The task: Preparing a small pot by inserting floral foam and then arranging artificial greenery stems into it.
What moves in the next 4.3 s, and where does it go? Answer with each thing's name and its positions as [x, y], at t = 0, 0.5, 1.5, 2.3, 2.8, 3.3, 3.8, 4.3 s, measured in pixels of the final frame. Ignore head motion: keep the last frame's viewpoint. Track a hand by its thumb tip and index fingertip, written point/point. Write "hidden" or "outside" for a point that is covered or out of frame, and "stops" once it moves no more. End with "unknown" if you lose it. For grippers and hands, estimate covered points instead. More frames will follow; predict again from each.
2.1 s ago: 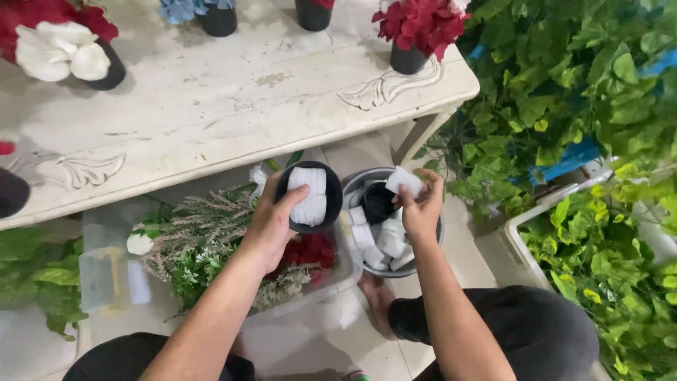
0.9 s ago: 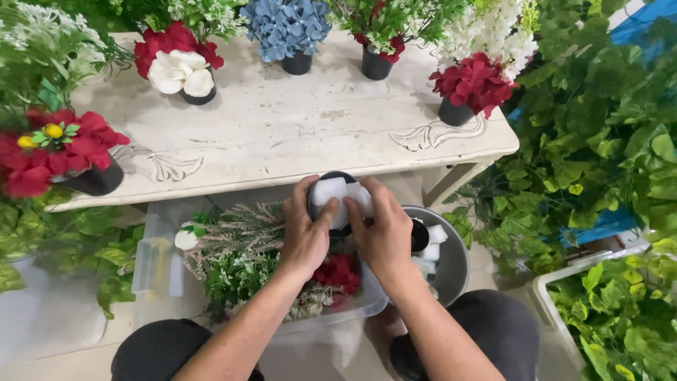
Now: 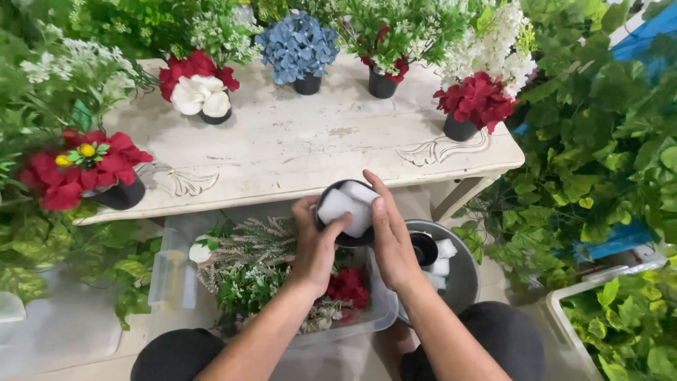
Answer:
small black plastic pot: [348, 213] [334, 210] [332, 224] [334, 225] stops
white foam piece: [360, 194] [335, 190] [330, 204] [331, 206] [332, 207] [334, 204] [335, 207] [333, 210]
left hand: [351, 209]/[324, 197] [331, 194]/[323, 186] [334, 198]/[328, 195] [331, 196]/[330, 195] [329, 197]/[329, 199] [325, 200]/[328, 198] stops
right hand: [381, 195]/[366, 167] [347, 182]/[331, 175] [342, 200]/[328, 189] [338, 197]/[327, 190] [336, 198]/[327, 193] [346, 201]/[335, 190] [338, 203]/[332, 194] [341, 202]/[331, 195]

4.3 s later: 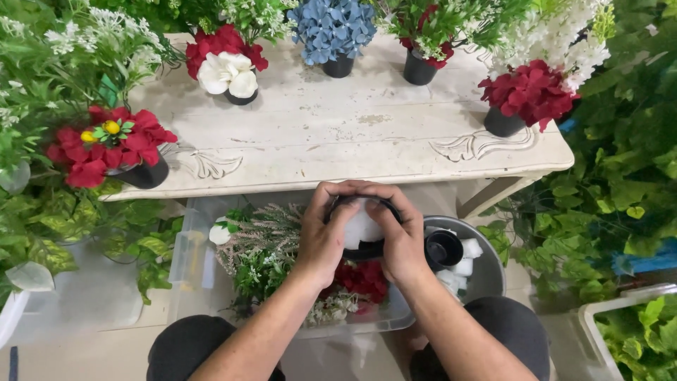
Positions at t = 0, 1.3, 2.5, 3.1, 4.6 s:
small black plastic pot: [363, 226] [361, 203] [362, 202] [363, 206] [367, 194]
white foam piece: [362, 205] [361, 182] [361, 184] [363, 186] [369, 162]
left hand: [354, 199]/[357, 195] [358, 204]/[356, 172] [361, 222]/[357, 177] [363, 216]/[358, 177] [343, 200]/[357, 174]
right hand: [371, 198]/[361, 189] [384, 198]/[367, 161] [370, 195]/[363, 167] [370, 195]/[366, 172] [410, 190]/[389, 146]

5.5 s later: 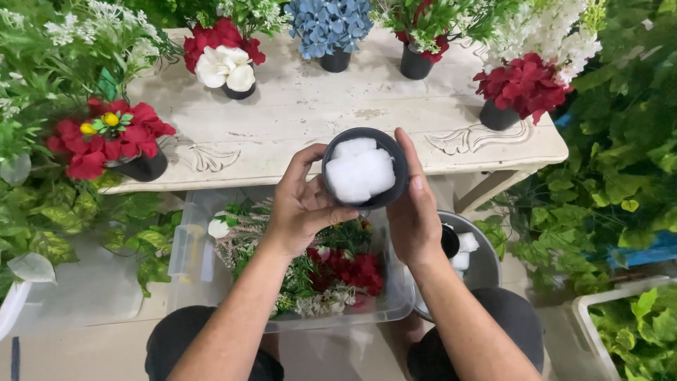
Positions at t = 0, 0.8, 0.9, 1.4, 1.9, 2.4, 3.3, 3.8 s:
small black plastic pot: [364, 169] [345, 178] [316, 176] [279, 174] [264, 159] [265, 164] [251, 151] [249, 153]
white foam piece: [355, 147] [342, 150] [318, 146] [269, 145] hidden hidden [238, 122] [236, 124]
greenery stem with small white flowers: hidden hidden hidden hidden [295, 279] [297, 260] [303, 238] [295, 232]
left hand: [360, 218]/[331, 151] [342, 194]/[329, 153] [303, 175]/[314, 155] [267, 197]/[274, 147] [256, 182]/[245, 133] [256, 177]/[246, 136] [234, 174]/[247, 123] [242, 174]/[242, 122]
right hand: [417, 180]/[403, 134] [387, 196]/[398, 138] [400, 176]/[380, 151] [350, 269]/[348, 268] [326, 293]/[325, 291] [315, 257]/[319, 265] [313, 250]/[312, 259] [304, 264]/[296, 256]

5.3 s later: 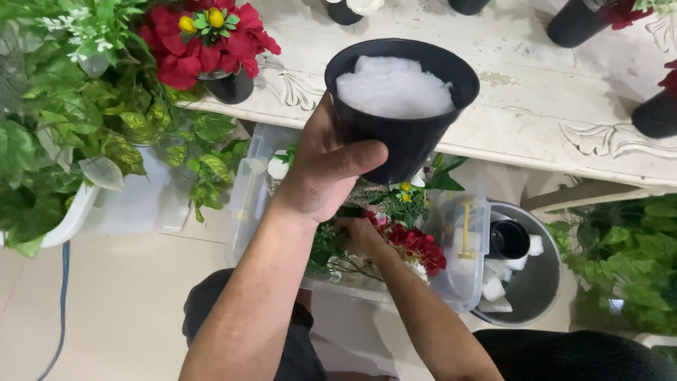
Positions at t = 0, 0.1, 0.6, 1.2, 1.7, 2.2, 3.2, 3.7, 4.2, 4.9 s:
small black plastic pot: [400, 109] [400, 109] [401, 127] [394, 119] [402, 126] [404, 134] [474, 118] [490, 116] stops
white foam piece: [388, 66] [388, 61] [394, 77] [387, 69] [395, 77] [398, 82] [468, 97] [476, 95] stops
greenery stem with small white flowers: [328, 246] [334, 246] [384, 234] [377, 223] [394, 209] [417, 192] [411, 223] [419, 229] [616, 98] [531, 102]
left hand: [389, 155]/[387, 70] [379, 150]/[381, 67] [384, 159]/[386, 73] [376, 153]/[375, 71] [382, 161]/[390, 77] [385, 164]/[393, 78] [472, 152]/[441, 97] [481, 165]/[425, 90] [519, 177]/[522, 152] [511, 181]/[514, 170]
right hand: [338, 237]/[334, 232] [350, 237]/[343, 231] [408, 216]/[400, 204] [419, 232]/[409, 223] [401, 227]/[397, 231] [432, 221]/[434, 212] [438, 245]/[436, 221] [449, 251]/[441, 227] [599, 177]/[617, 163] [539, 171]/[541, 154]

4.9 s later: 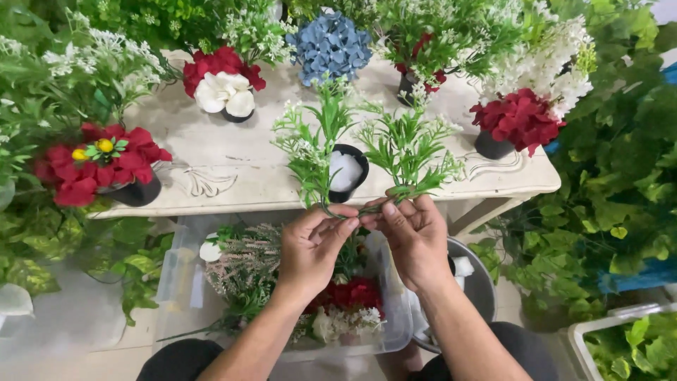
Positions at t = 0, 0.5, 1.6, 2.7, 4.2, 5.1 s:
greenery stem with small white flowers: [365, 159] [346, 152] [407, 181] [418, 182] [388, 169] [414, 191]
left hand: [356, 221]/[357, 212] [354, 224]/[357, 213] [362, 238]/[366, 227] [377, 247]/[377, 238] [358, 234]/[358, 228] [377, 243]/[383, 239]
right hand: [388, 207]/[388, 193] [395, 210]/[399, 197] [391, 258]/[386, 255] [393, 237]/[398, 246] [362, 238]/[366, 214] [371, 254]/[385, 251]

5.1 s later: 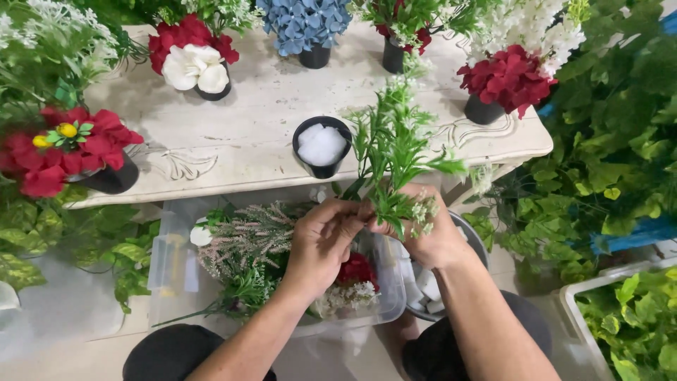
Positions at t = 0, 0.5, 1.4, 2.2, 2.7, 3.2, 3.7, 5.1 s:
greenery stem with small white flowers: [397, 159] [405, 157] [396, 141] [358, 139] [372, 157] [375, 150] [364, 142] [342, 149]
left hand: [361, 215]/[368, 212] [362, 213]/[371, 213] [351, 219]/[342, 193] [348, 210]/[353, 200] [363, 225]/[356, 211] [354, 209]/[351, 220] [353, 214]/[355, 208] [340, 220]/[340, 213]
right hand: [354, 227]/[369, 223] [375, 206]/[389, 216] [351, 201]/[372, 196] [362, 190]/[361, 193] [361, 189]/[361, 197] [360, 195]/[359, 206] [375, 191]/[371, 200] [371, 195]/[368, 176]

